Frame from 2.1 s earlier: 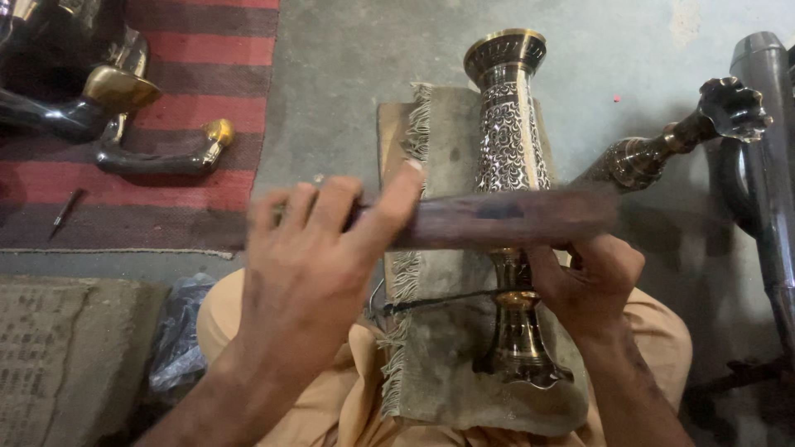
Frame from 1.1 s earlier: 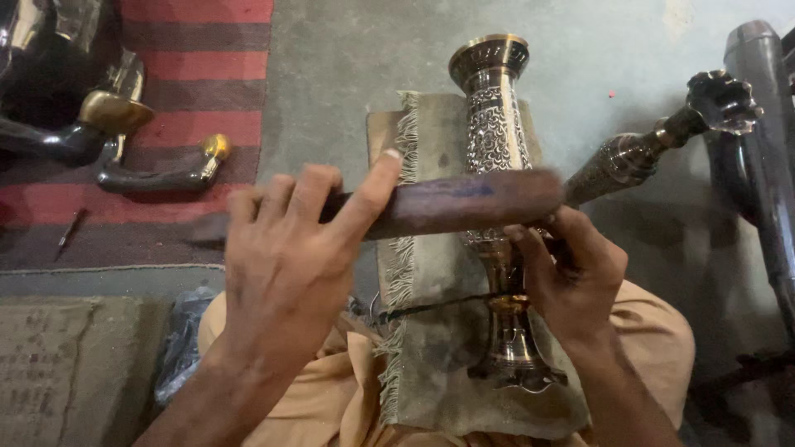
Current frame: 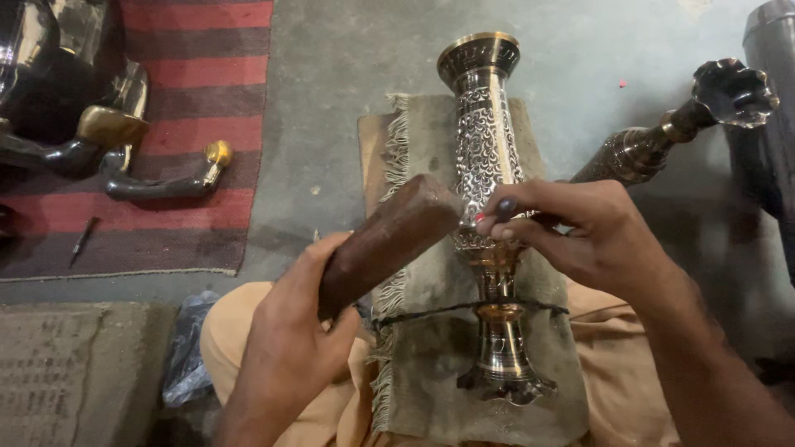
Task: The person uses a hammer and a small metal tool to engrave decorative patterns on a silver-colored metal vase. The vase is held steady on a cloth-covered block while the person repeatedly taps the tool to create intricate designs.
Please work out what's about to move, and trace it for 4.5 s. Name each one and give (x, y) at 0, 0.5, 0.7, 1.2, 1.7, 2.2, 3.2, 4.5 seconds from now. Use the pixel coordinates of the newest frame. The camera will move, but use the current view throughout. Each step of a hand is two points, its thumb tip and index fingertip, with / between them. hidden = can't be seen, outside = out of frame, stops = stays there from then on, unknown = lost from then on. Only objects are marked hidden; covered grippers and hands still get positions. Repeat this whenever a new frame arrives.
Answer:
dark wooden mallet stick: (366, 258) (353, 241) (339, 240) (363, 205) (355, 215) (371, 197) (331, 226) (360, 217)
small metal engraving chisel: (497, 212) (479, 216) (476, 208) (480, 205) (479, 213) (475, 204) (480, 197) (473, 213)
left hand: (349, 309)/(340, 236) (325, 267)/(320, 191) (315, 274)/(331, 197) (331, 248)/(328, 162) (321, 236)/(347, 167) (334, 242)/(350, 162) (382, 266)/(366, 220) (329, 247)/(346, 171)
right hand: (505, 231)/(488, 203) (490, 234)/(473, 215) (493, 224)/(474, 198) (487, 222)/(477, 181) (485, 221)/(472, 197) (486, 219)/(476, 194) (487, 219)/(472, 193) (478, 224)/(464, 209)

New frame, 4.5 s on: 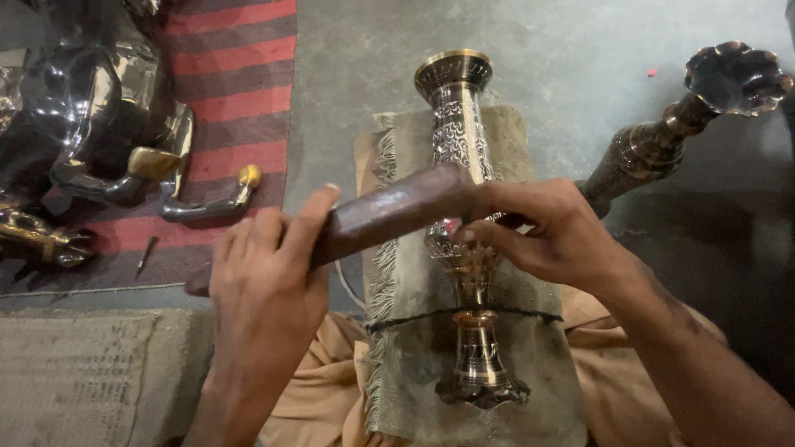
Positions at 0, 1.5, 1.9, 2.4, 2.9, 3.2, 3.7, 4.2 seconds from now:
dark wooden mallet stick: (348, 230) (339, 223) (335, 225) (316, 319) (293, 338) (329, 301) (330, 233) (359, 242)
small metal engraving chisel: (461, 221) (452, 217) (461, 222) (522, 291) (508, 307) (499, 306) hidden hidden
left hand: (324, 257)/(329, 189) (317, 246)/(319, 182) (300, 259)/(317, 197) (338, 363)/(322, 317) (372, 364)/(358, 326) (387, 348)/(375, 300) (354, 277)/(349, 248) (377, 260)/(376, 249)
right hand: (467, 231)/(451, 217) (466, 230)/(447, 215) (477, 231)/(462, 218) (524, 309)/(522, 277) (507, 327)/(512, 287) (497, 327)/(501, 290) (628, 311)/(645, 300) (610, 289)/(632, 287)

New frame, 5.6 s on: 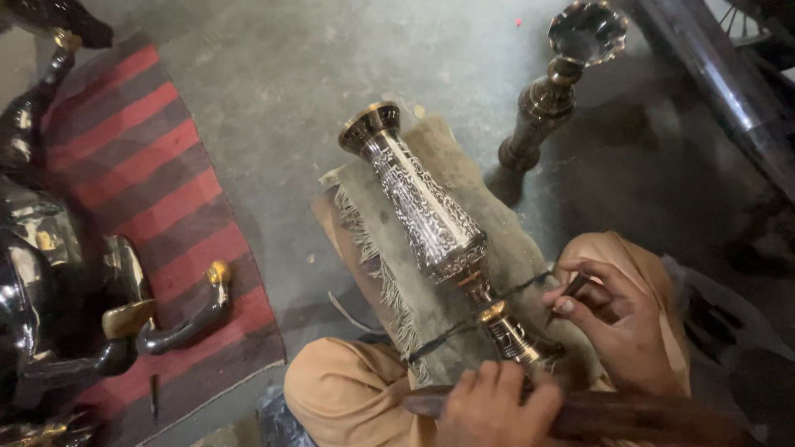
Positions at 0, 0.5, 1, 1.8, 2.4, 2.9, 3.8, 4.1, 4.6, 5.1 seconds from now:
dark wooden mallet stick: (571, 413) (586, 433) (521, 393) (424, 368) (407, 349) (422, 353) (424, 345) (401, 343) (400, 339) (418, 329)
small metal engraving chisel: (566, 296) (576, 291) (558, 307) (526, 335) (528, 331) (518, 343) (519, 340) (518, 341) (516, 327) (511, 335)
engraved silver-colored vase: (445, 243) (453, 251) (458, 270) stops
left hand: (537, 394)/(534, 381) (561, 417)/(550, 404) (504, 432)/(493, 369) (420, 403)/(405, 343) (387, 377)/(401, 315) (414, 384)/(403, 318) (405, 375)/(404, 315) (386, 347)/(404, 305) (378, 362)/(391, 305) (401, 387)/(398, 296)
right hand: (562, 301)/(562, 275) (574, 297)/(568, 279) (559, 339)/(552, 315) (529, 351)/(525, 318) (530, 346)/(528, 314) (520, 354)/(523, 327) (518, 354)/(521, 329) (513, 354)/(519, 327) (520, 346)/(516, 317) (513, 355)/(509, 322)

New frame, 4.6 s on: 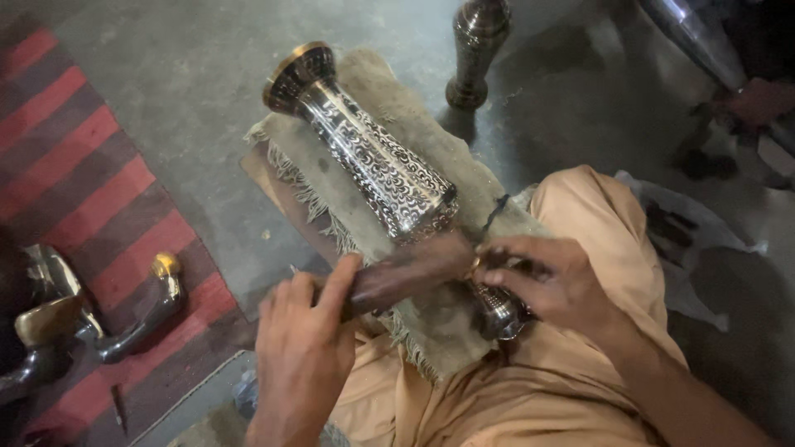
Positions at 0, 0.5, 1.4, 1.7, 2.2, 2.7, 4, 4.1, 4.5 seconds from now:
dark wooden mallet stick: (366, 293) (382, 277) (378, 295) (375, 293) (374, 288) (364, 283) (363, 270) (371, 260) (338, 281)
small metal engraving chisel: (484, 263) (481, 272) (479, 275) (477, 275) (473, 276) (470, 276) (464, 279) (463, 279) (468, 271)
left hand: (348, 322)/(350, 258) (373, 340)/(355, 246) (359, 336)/(352, 265) (350, 329)/(359, 254) (345, 321)/(357, 252) (335, 311)/(349, 245) (340, 328)/(342, 239) (349, 314)/(350, 222) (314, 295)/(350, 236)
right hand: (491, 281)/(483, 253) (485, 291)/(477, 258) (480, 290)/(475, 260) (478, 291)/(477, 268) (477, 293)/(473, 265) (474, 290)/(468, 261) (469, 295)/(458, 271) stops

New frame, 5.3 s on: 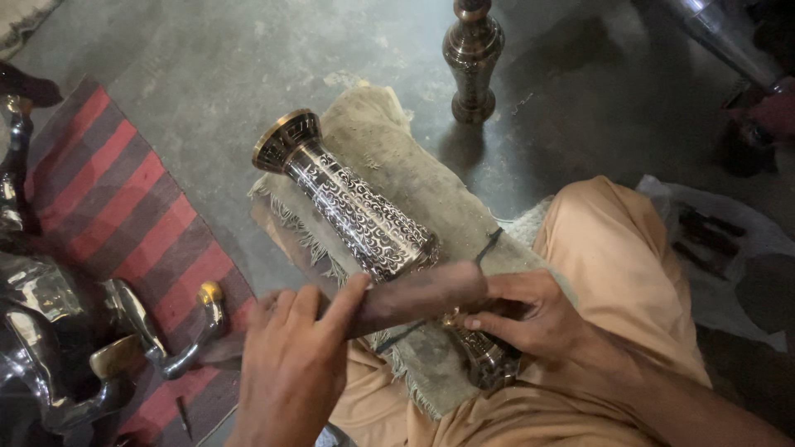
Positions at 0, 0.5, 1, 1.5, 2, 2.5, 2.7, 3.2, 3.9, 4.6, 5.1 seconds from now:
dark wooden mallet stick: (354, 313) (370, 296) (351, 307) (356, 299) (416, 347) (440, 338) (411, 333) (404, 326) (383, 321) (392, 314) (368, 319)
small metal engraving chisel: (467, 309) (466, 303) (467, 304) (464, 303) (515, 269) (503, 292) (487, 287) (485, 294) (489, 290) hidden hidden
left hand: (339, 325)/(358, 266) (353, 337)/(350, 270) (331, 318)/(354, 270) (341, 323)/(360, 261) (436, 377)/(421, 324) (474, 390)/(448, 327) (450, 376)/(411, 325) (399, 378)/(379, 299) (370, 365)/(360, 290) (372, 353)/(364, 290) (361, 338)/(362, 282)
right hand: (470, 324)/(462, 307) (473, 321)/(462, 301) (471, 321)/(459, 302) (470, 320)/(458, 304) (512, 271)/(510, 250) (502, 303)/(496, 284) (494, 306)/(484, 282) (495, 307)/(489, 275) (494, 303)/(491, 274) (490, 309)/(494, 291) (483, 311)/(481, 285)

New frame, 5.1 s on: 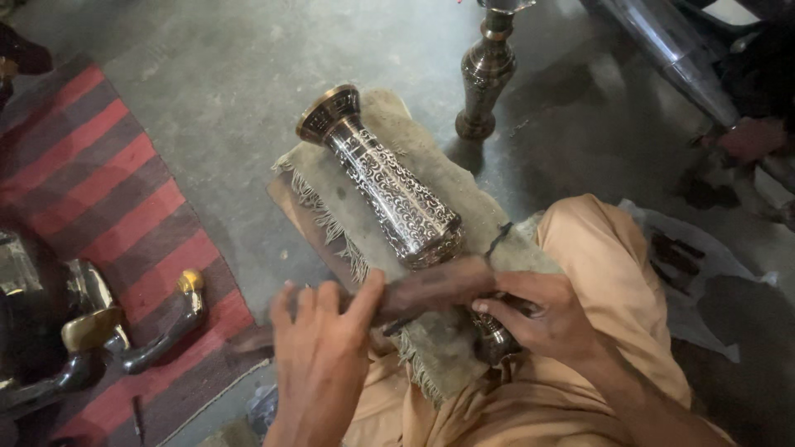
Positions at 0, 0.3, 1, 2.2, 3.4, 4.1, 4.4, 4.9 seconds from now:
dark wooden mallet stick: (373, 305) (373, 302) (375, 304) (380, 293) (357, 295) (349, 289) (399, 334) (439, 355)
small metal engraving chisel: hidden hidden (481, 285) (468, 298) (460, 299) (461, 298) (517, 265) (512, 280)
left hand: (362, 326)/(371, 267) (361, 329)/(370, 262) (364, 349)/(354, 279) (355, 341)/(359, 262) (341, 311)/(362, 253) (337, 301)/(363, 251) (400, 384)/(374, 321) (464, 408)/(437, 335)
right hand: (482, 308)/(481, 282) (480, 307)/(481, 282) (486, 301)/(475, 279) (470, 314)/(462, 291) (465, 313)/(456, 293) (468, 314)/(458, 300) (511, 271)/(504, 256) (512, 284)/(512, 270)

